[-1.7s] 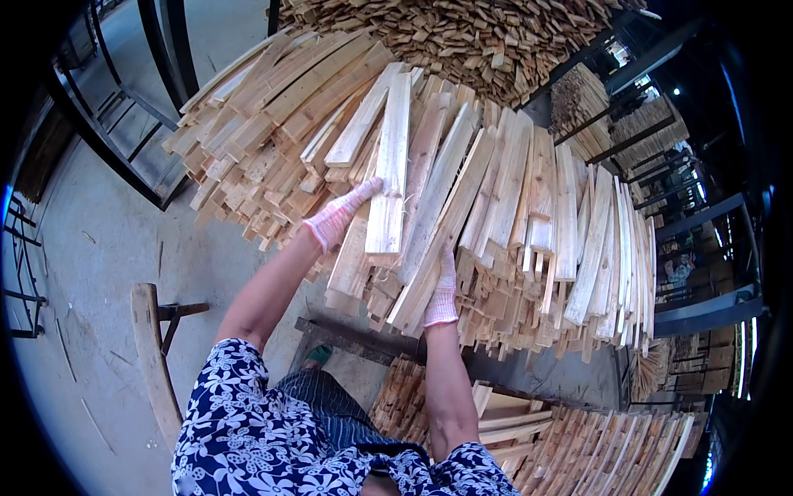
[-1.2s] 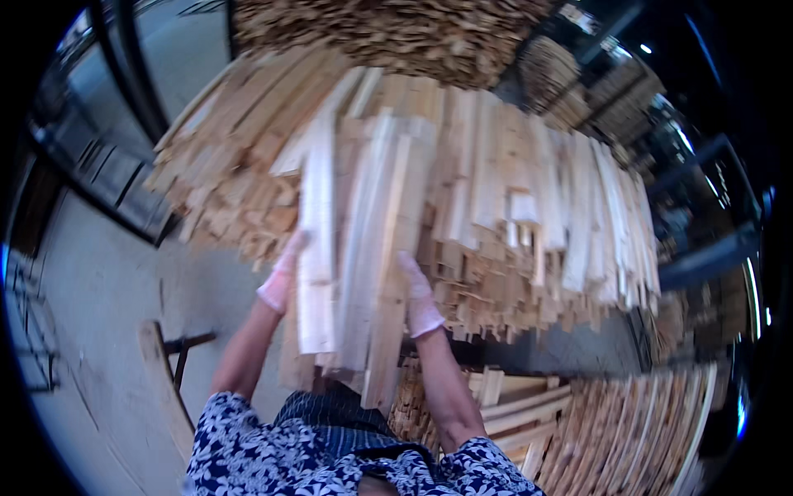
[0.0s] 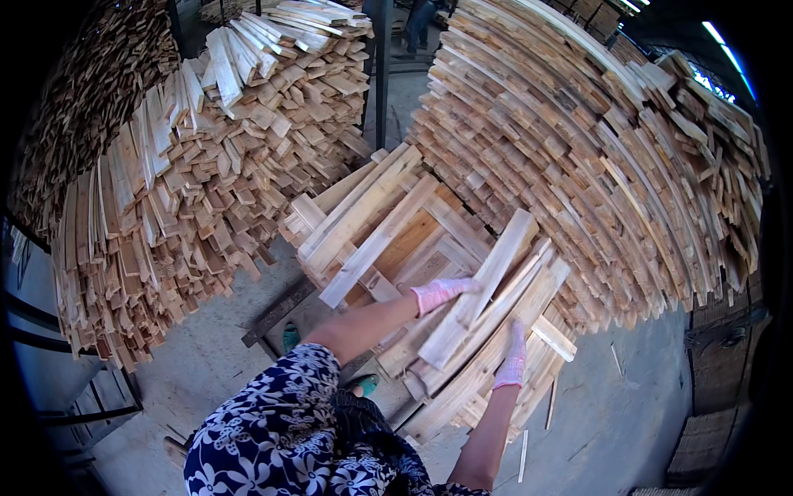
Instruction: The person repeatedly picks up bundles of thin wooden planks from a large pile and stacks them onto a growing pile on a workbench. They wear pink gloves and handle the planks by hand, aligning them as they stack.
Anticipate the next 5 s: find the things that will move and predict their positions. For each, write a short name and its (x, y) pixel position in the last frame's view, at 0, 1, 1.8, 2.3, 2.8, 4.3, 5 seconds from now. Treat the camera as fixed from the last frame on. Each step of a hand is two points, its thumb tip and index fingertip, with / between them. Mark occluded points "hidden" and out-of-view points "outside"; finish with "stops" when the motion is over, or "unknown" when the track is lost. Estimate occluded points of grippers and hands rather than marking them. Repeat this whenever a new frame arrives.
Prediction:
bundle of wooden planks: (477, 322) (491, 347) (495, 334) stops
yellowish wooden plank: (365, 211) (365, 211) (365, 211) (365, 211) (365, 211) (352, 192) (346, 191)
whitish wooden plank: (378, 242) (378, 242) (378, 242) (378, 242) (387, 238) (357, 200) (353, 192)
pale knotty wooden plank: (480, 288) (389, 199) (412, 242) (418, 254) (423, 255) (369, 205) (365, 205)
left hand: (478, 294)/(472, 290) (375, 227)/(366, 182) (424, 250)/(415, 233) (428, 279)/(428, 246) (386, 259)/(388, 230) (347, 202)/(344, 192) (346, 192)/(339, 185)
right hand: (517, 321)/(509, 318) (504, 358)/(534, 347) (443, 281)/(476, 273) (449, 262)/(467, 252) (416, 261)/(444, 247) (358, 202)/(394, 201) (438, 289)/(469, 278)

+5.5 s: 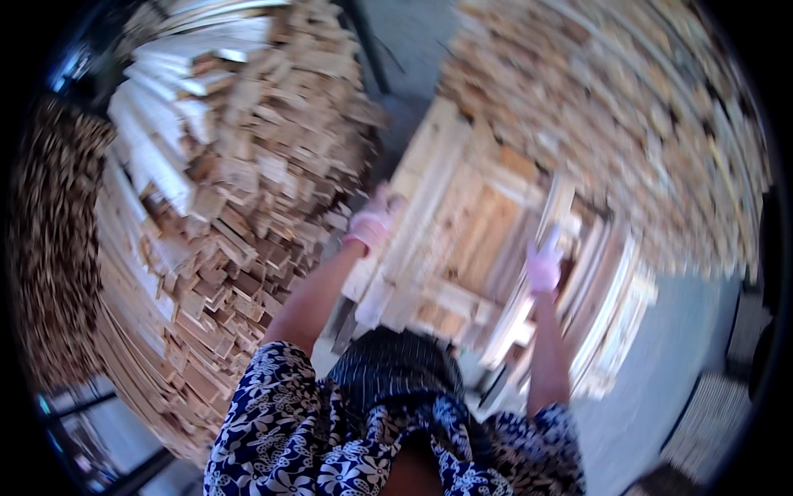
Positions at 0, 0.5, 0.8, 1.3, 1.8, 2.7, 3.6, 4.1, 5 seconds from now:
bundle of wooden planks: (592, 298) (592, 298) (593, 302) (585, 301) (590, 305) (592, 308) (602, 311) (608, 317) (603, 306)
tan wooden plank: (530, 270) (445, 240) stops
pinkish wooden plank: hidden (564, 292) (564, 292) (558, 300) (490, 254) (470, 259) stops
white wooden plank: hidden hidden hidden (606, 313) (608, 315) (535, 272) (489, 253) stops
cream wooden plank: hidden hidden hidden hidden hidden hidden (582, 306) (574, 306) (515, 285)
left hand: (401, 200)/(383, 182) (390, 193)/(370, 172) (423, 216)/(411, 181) (576, 301)/(554, 264) (491, 249)/(485, 223) (488, 238)/(482, 200) (448, 242)/(435, 212) (582, 311)/(560, 294) (528, 287)/(520, 247)
right hand: (525, 249)/(543, 227) (437, 202)/(475, 187) (582, 279)/(606, 272) (595, 311)/(606, 306) (595, 311)/(614, 301) (521, 278)/(545, 261) (600, 301)/(618, 300) (620, 316)/(628, 309) (584, 308)/(611, 289)

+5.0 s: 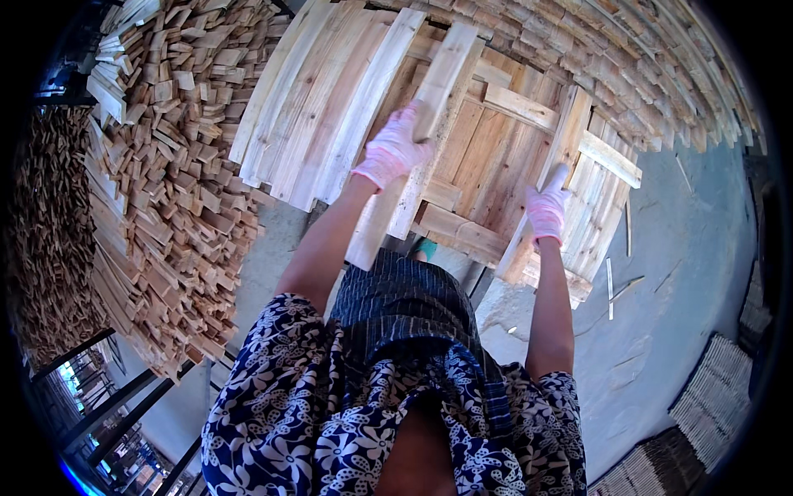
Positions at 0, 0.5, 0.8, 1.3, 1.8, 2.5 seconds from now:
bundle of wooden planks: (548, 180) (485, 170) (461, 151) (446, 124) (432, 133) hidden
cream wooden plank: (413, 143) (430, 133) (412, 127) (405, 113) (403, 118) (375, 133)
left hand: (428, 144)/(415, 103) (437, 141)/(434, 105) (423, 136)/(416, 99) (420, 118)/(420, 93) (277, 115)/(280, 107) (240, 315)/(236, 315)
right hand: (529, 187)/(566, 169) (471, 180)/(510, 154) (447, 161)/(488, 137) (442, 123)/(468, 107) (421, 113)/(454, 104) (329, 203)/(323, 183)

